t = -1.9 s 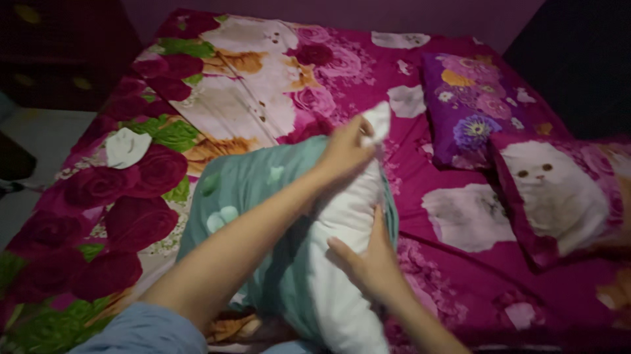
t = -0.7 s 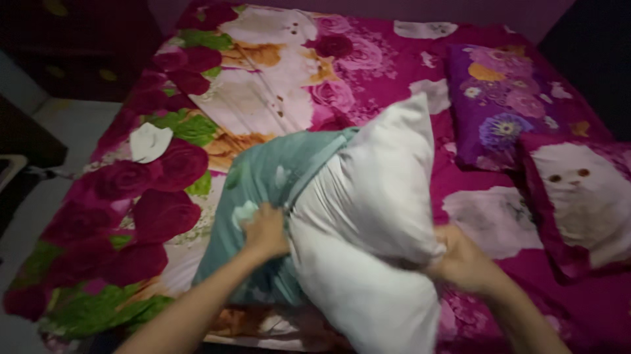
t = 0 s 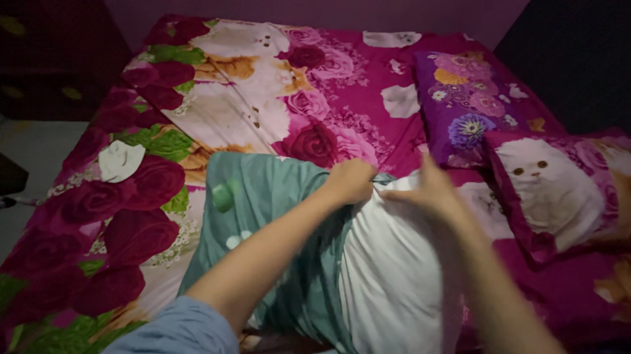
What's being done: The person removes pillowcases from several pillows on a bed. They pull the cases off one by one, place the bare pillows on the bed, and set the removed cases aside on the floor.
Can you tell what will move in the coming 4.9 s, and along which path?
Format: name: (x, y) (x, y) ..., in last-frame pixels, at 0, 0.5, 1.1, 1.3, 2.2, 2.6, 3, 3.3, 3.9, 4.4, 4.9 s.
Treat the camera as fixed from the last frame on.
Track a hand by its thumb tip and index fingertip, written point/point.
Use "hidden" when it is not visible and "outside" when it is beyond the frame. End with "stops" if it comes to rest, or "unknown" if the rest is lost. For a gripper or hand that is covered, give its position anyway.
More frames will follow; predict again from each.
green pillowcase: (266, 236) (235, 224) (244, 279) (247, 281) (303, 214) (342, 214) (343, 232) (321, 239) (328, 238) (323, 237) (381, 242)
white pillow: (394, 265) (356, 273) (398, 265) (420, 260) (457, 146) (451, 171) (471, 152) (468, 165) (457, 156) (464, 160) (474, 195)
left hand: (365, 181)/(368, 176) (273, 167)/(271, 168) (291, 211)/(289, 203) (297, 198)/(293, 197) (324, 168)/(302, 148) (315, 229)/(317, 223) (185, 235)/(191, 230) (266, 239)/(270, 187) (325, 235)/(331, 204) (297, 253)/(301, 246) (258, 304)/(262, 297)
right hand: (382, 194)/(424, 142) (417, 285)/(429, 282) (364, 238)/(363, 204) (300, 251)/(310, 206) (404, 188)/(392, 172) (385, 203)/(378, 189) (478, 183)/(475, 178) (422, 186)/(419, 180) (409, 176)/(405, 173) (411, 180)/(407, 177) (511, 200)/(509, 195)

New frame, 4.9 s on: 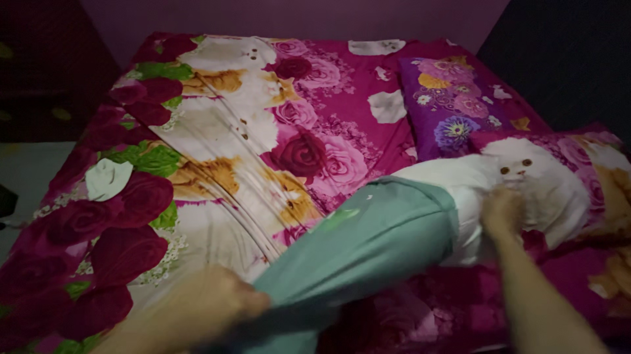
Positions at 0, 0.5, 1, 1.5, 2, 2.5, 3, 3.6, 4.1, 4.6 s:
green pillowcase: (350, 251) (190, 292) (190, 292) (190, 292) (190, 292) (282, 274) (298, 292) (273, 268) (235, 266) outside
white pillow: (458, 197) (422, 249) (331, 220) (264, 209) (254, 199) (247, 190) (251, 204) (236, 204) stops
left hand: (240, 320)/(244, 313) (256, 200)/(267, 184) (293, 217)/(299, 204) (171, 228)/(153, 198) (273, 271)/(265, 247) (234, 227)/(234, 228) (243, 259)/(242, 261) (264, 246)/(259, 218) (252, 230)/(241, 206) outside
right hand: (495, 200)/(493, 196) (502, 195)/(508, 189) (347, 175)/(347, 156) (358, 242)/(373, 215) (293, 282)/(293, 253) (370, 284)/(372, 283) (346, 296)/(343, 278) (321, 218)/(320, 223) (270, 216)/(258, 177) outside

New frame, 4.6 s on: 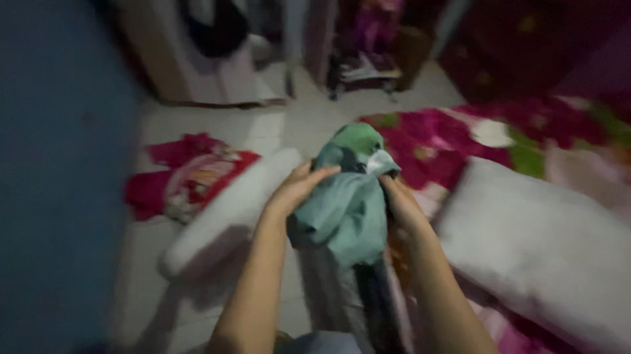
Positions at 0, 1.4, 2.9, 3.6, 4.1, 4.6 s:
green pillowcase: (345, 197) (109, 83) hidden hidden hidden hidden
left hand: (336, 167)/(335, 166) (68, 58)/(68, 52) outside outside outside outside
right hand: (380, 172)/(365, 173) (151, 63)/(164, 50) outside outside outside outside

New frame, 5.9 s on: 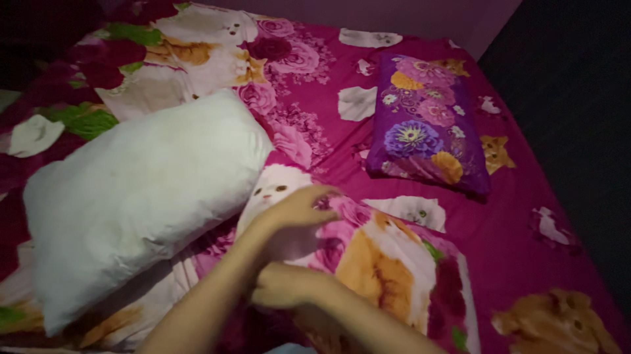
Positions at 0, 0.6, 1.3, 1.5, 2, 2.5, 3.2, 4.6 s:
pink cat-print pillowcase: (360, 261) (341, 271) (506, 160) (488, 148) (396, 224) (379, 254) (394, 249) (377, 263)
white pillow with tag: hidden hidden hidden hidden hidden (416, 208) (418, 212) (405, 220)
left hand: (334, 216)/(338, 193) (336, 234)/(334, 208) (375, 171)/(363, 144) (376, 134)/(366, 123) (311, 188)/(274, 177) (283, 230)/(265, 221) (380, 253)/(391, 234) (372, 233)/(380, 218)
right hand: (255, 296)/(243, 292) (459, 304)/(455, 305) outside (477, 117)/(469, 104) (344, 235)/(360, 242) (369, 259)/(377, 236) (399, 239)/(414, 233) (462, 218)/(457, 214)

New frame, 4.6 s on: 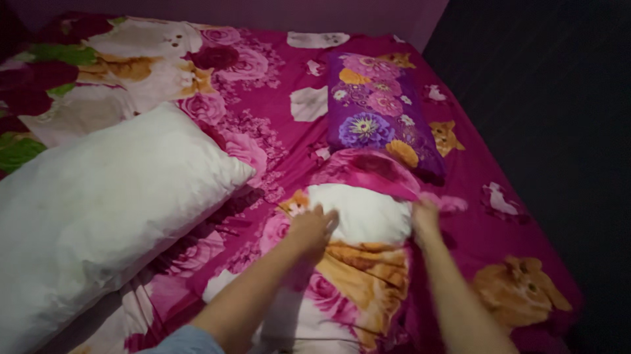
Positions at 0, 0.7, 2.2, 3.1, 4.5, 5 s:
pink cat-print pillowcase: (340, 261) (353, 164) (345, 167) (339, 160) (359, 148) (364, 141)
white pillow with tag: (360, 214) (336, 168) (345, 210) (312, 231) (339, 206) (336, 210)
left hand: (327, 232)/(334, 216) (335, 116)/(361, 25) (343, 122)/(366, 96) (304, 104)/(342, 67) (301, 139)/(309, 140) (308, 86)/(316, 90)
right hand: (414, 205)/(409, 202) (427, 140)/(425, 144) (419, 201)/(403, 195) (372, 259)/(342, 232) (296, 177)/(313, 159) (309, 173)/(313, 172)

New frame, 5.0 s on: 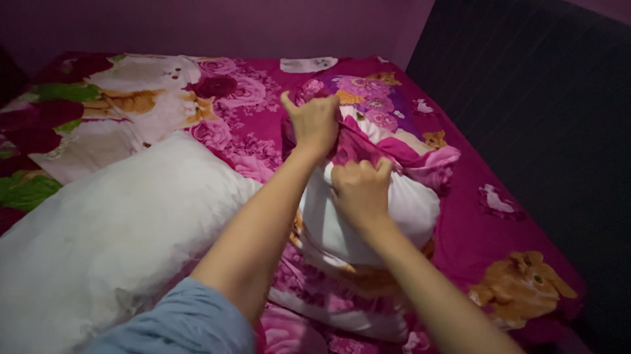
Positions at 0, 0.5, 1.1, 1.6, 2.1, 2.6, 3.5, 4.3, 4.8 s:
pink cat-print pillowcase: (380, 152) (397, 151) (384, 150) (393, 148) (384, 161) (436, 180) (431, 180) (354, 136) (381, 149)
white pillow with tag: (365, 216) (374, 210) (363, 219) (367, 209) (363, 217) (380, 226) (338, 203) (311, 178) (323, 199)
left hand: (326, 108)/(333, 110) (353, 163)/(358, 144) (319, 116)/(349, 74) (317, 142)/(322, 141) (312, 130)/(314, 127) (371, 162)/(372, 160) (414, 188)/(438, 165) (421, 143)/(420, 139) (388, 168)/(354, 154)
right hand: (336, 184)/(340, 183) (373, 184)/(381, 179) (355, 216)/(354, 218) (355, 209)/(385, 182) (305, 216)/(317, 214) (305, 245)/(314, 236) (385, 202)/(383, 185) (330, 273)/(362, 261) (340, 264)/(357, 252)

